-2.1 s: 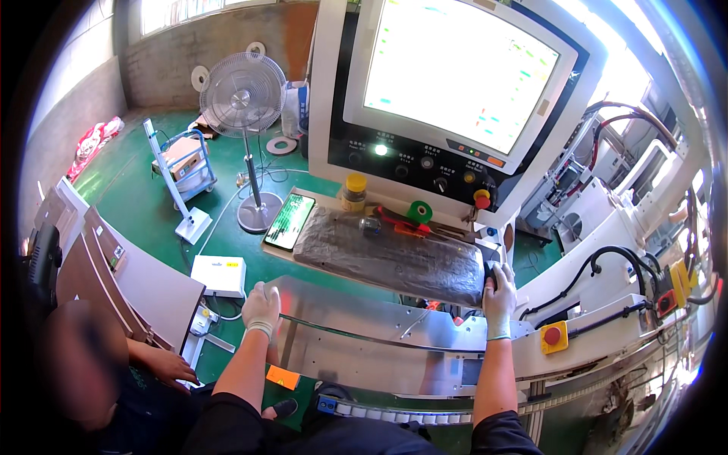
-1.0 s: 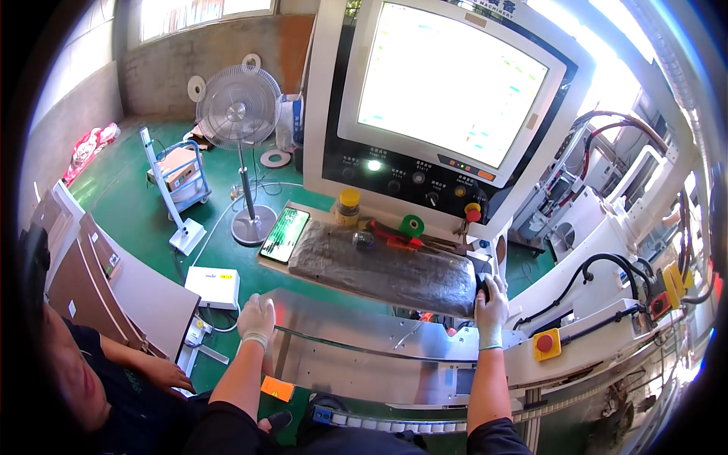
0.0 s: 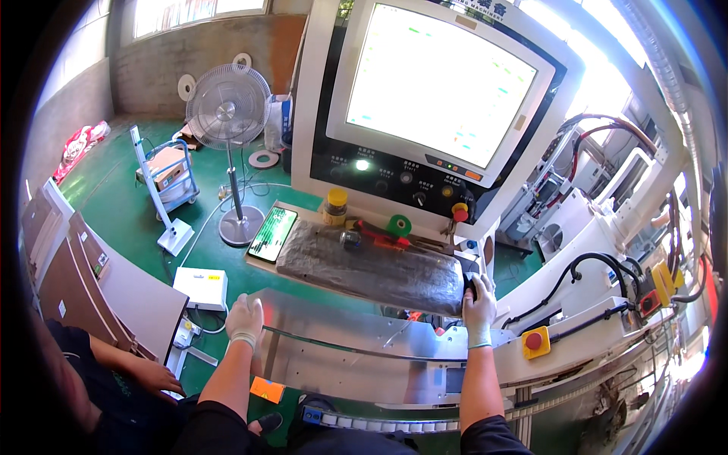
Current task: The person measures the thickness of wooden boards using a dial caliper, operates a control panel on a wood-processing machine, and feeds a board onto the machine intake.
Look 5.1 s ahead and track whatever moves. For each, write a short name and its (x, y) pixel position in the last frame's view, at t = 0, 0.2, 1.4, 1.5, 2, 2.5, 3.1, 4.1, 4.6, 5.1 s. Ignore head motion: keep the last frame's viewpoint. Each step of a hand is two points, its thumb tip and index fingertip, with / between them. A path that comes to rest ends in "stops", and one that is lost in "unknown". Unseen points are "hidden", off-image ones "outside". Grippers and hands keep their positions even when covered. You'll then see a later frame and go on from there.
left hand: (256, 301)/(245, 298) (256, 301)/(244, 297) (255, 301)/(243, 298) (255, 301)/(244, 298) (255, 301)/(244, 299) (256, 300)/(246, 298) (258, 296)/(247, 296) (251, 295)/(240, 293) (245, 296)/(236, 294) (245, 291)/(239, 297)
right hand: (469, 292)/(476, 277) (469, 293)/(475, 278) (468, 292)/(474, 276) (468, 292)/(475, 277) (468, 291)/(476, 277) (471, 288)/(481, 273) outside/(508, 401) outside/(523, 425) (510, 405)/(485, 394) (397, 412)/(401, 417)

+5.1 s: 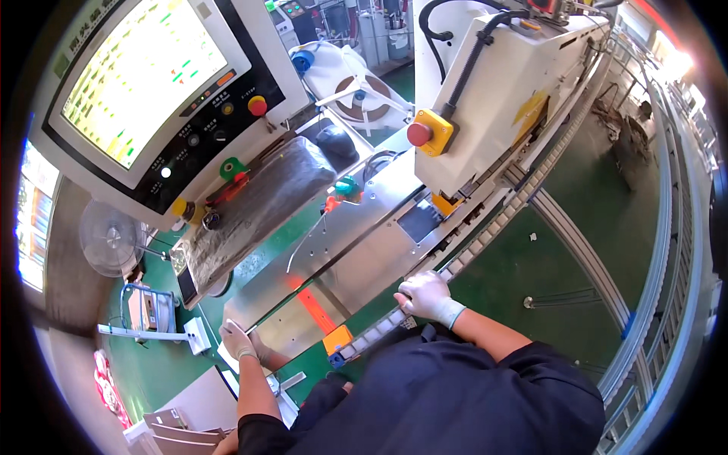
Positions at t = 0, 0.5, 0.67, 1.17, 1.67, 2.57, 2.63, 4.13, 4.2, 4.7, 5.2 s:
left hand: (227, 321)/(233, 327) (245, 334)/(229, 335) (258, 337)/(235, 337) (278, 336)/(256, 332) (277, 351)/(262, 346) (336, 356)/(323, 358) (361, 353)/(355, 352) (433, 353)/(430, 351) (432, 352)/(430, 349) (392, 365)/(393, 364) (313, 363)/(318, 359)
right hand: (398, 296)/(409, 295) (408, 292)/(407, 290) (410, 288)/(409, 285) (400, 289)/(407, 284) (403, 285)/(409, 283) (403, 301)/(407, 297) (400, 302)/(407, 299) (404, 293)/(410, 290) (404, 293)/(409, 290) (403, 296)/(406, 293) (371, 201)/(348, 196)

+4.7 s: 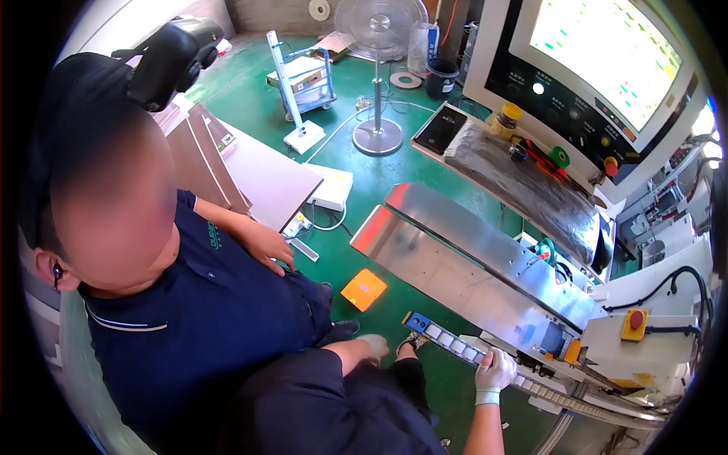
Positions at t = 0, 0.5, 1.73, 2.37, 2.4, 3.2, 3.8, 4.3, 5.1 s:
air blow gun with thin metal nozzle: (543, 253) (543, 253) (543, 253) (543, 253) (543, 253) (541, 252) (528, 255) (535, 261) (546, 256)
left hand: (384, 354)/(382, 354) (360, 279)/(366, 282) (387, 229)/(372, 210) (383, 227)/(370, 208) (382, 226)/(369, 208) (381, 228)/(368, 207) (389, 228)/(374, 209) (391, 228)/(375, 210) (377, 219)/(366, 217)
right hand: (490, 352)/(491, 352) (601, 309)/(594, 288) (553, 131)/(555, 125) (537, 280)/(553, 257) (533, 283)/(548, 258) (529, 271)/(534, 253) (526, 260)/(529, 257) (524, 259)/(530, 247) (513, 273)/(540, 258)

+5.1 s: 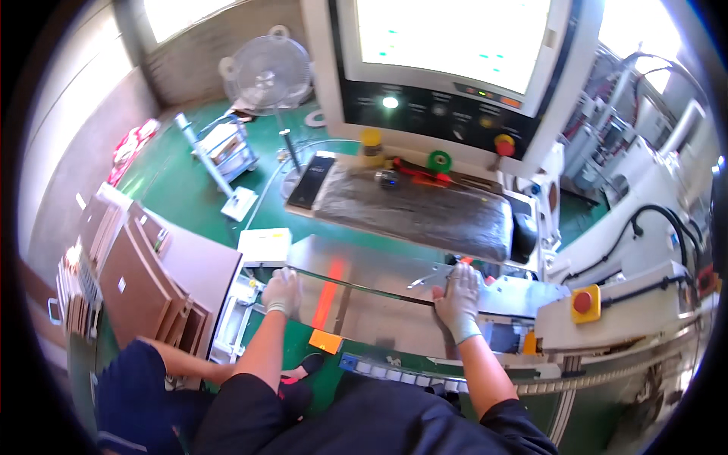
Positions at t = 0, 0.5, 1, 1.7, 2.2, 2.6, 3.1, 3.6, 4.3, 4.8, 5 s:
left hand: (292, 278)/(285, 278) (277, 267)/(277, 266) (303, 191)/(310, 181) (293, 180)/(304, 170) (308, 181)/(315, 171) (318, 178)/(323, 171) (303, 187)/(312, 173) (311, 173)/(324, 170) (312, 175)/(324, 158) (324, 177)/(321, 157) (310, 172)/(321, 156)
right hand: (437, 288)/(463, 264) (433, 289)/(458, 265) (442, 291)/(466, 269) (424, 289)/(454, 278) (414, 298)/(447, 285) (409, 294)/(441, 281) (426, 313)/(449, 296) (432, 312)/(457, 296) stops

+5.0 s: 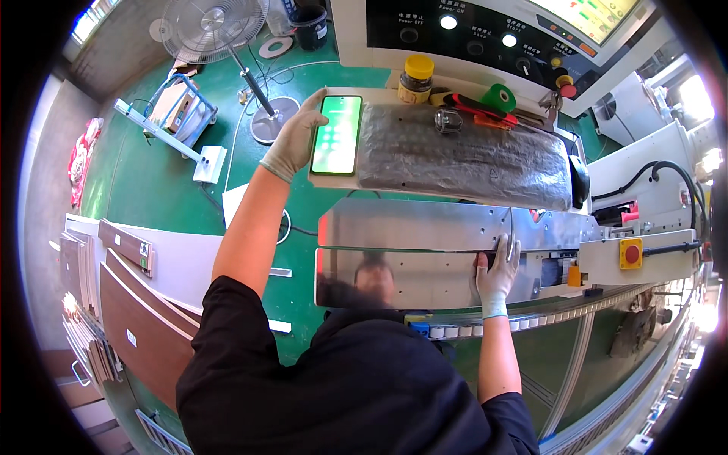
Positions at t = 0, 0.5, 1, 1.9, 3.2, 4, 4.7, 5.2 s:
left hand: (326, 118)/(329, 91) (326, 128)/(332, 95) (339, 108)/(344, 93) (316, 134)/(324, 108) (332, 115)/(343, 97) (321, 148)/(322, 120) (326, 164)/(322, 126) (350, 127)/(340, 79)

